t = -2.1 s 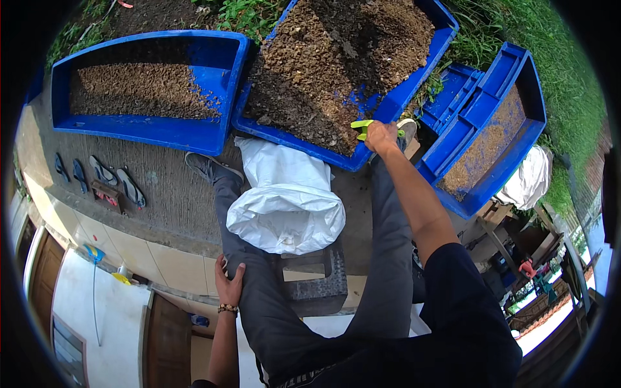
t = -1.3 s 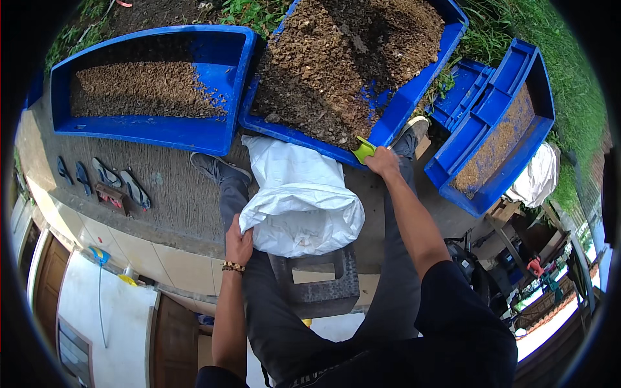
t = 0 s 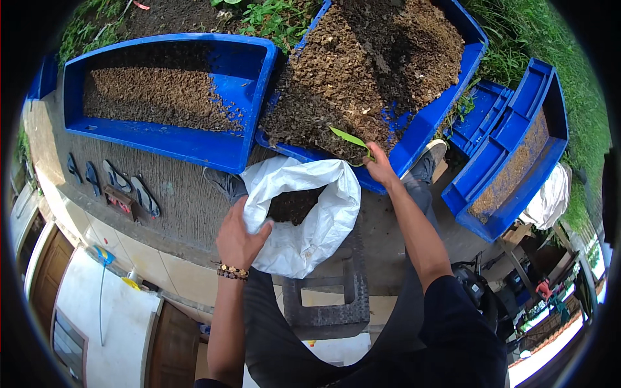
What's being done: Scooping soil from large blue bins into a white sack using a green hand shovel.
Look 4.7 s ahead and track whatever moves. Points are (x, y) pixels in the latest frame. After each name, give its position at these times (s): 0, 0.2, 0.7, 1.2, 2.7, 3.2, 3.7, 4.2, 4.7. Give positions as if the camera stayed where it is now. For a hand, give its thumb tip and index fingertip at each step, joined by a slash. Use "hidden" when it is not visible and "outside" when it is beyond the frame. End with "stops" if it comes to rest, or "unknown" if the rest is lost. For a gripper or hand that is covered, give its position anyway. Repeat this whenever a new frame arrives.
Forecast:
green hand shovel: (349, 144) (372, 146) (301, 212) (394, 186) (323, 203) (423, 111) (453, 53) (409, 57) (397, 121)
left hand: (263, 224)/(244, 199) (263, 197)/(246, 186) (264, 176)/(255, 167) (259, 224)/(229, 201) (262, 283)/(244, 272) (267, 281)/(251, 270) (280, 281)/(258, 274) (282, 280)/(261, 274) (287, 278)/(267, 273)
right hand: (364, 158)/(364, 148) (391, 165)/(392, 154) (326, 234)/(326, 226) (405, 208)/(411, 205) (360, 225)/(356, 205) (415, 143)/(436, 134) (432, 66)/(462, 71) (406, 70)/(403, 79) (422, 147)/(395, 127)

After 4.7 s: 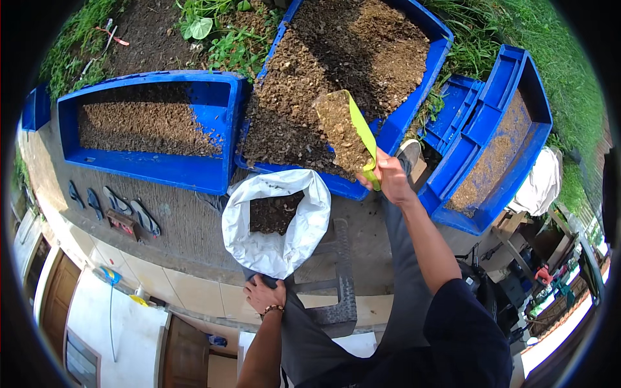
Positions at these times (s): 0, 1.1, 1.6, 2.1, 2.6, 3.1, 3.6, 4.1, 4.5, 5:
green hand shovel: (354, 136) (375, 67) (366, 85) (326, 157) (286, 201) (348, 73) (342, 118) (298, 199) (326, 146) (342, 161)
right hand: (378, 158)/(355, 141) (368, 79)/(388, 81) (379, 93)/(362, 103) (350, 171)/(330, 158) (322, 208)/(307, 184) (346, 87)/(360, 84) (359, 121)/(348, 135) (332, 208)/(321, 174) (342, 170)/(350, 147) (356, 169)/(345, 179)

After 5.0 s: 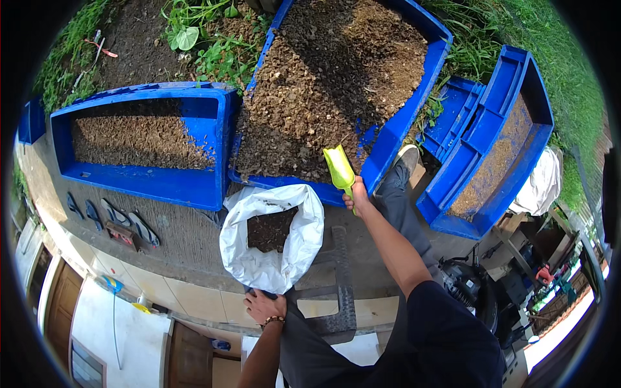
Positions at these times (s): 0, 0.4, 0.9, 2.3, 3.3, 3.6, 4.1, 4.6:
green hand shovel: (340, 169) (335, 104) (366, 129) (318, 135) (299, 221) (279, 239) (336, 166) (359, 82)
right hand: (354, 176)/(343, 187) (344, 104)/(328, 113) (385, 128)/(370, 137) (330, 137)/(313, 150) (332, 228)/(334, 218) (318, 238)/(312, 224) (326, 188)/(336, 194) (349, 91)/(354, 98)

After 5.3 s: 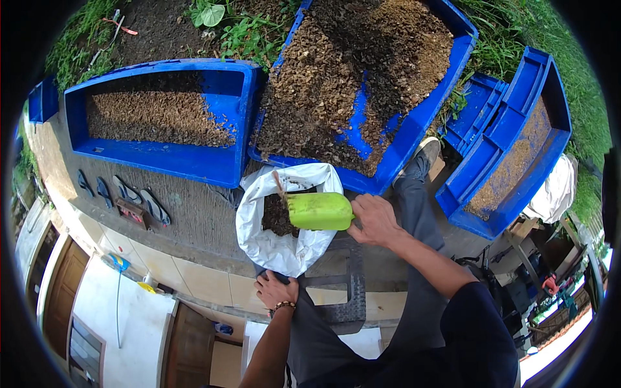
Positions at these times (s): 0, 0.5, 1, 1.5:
green hand shovel: (320, 211) (370, 145) (346, 78) (374, 81)
right hand: (352, 224)/(353, 208) (359, 174)/(365, 174) (327, 88)/(335, 94) (366, 99)/(365, 99)

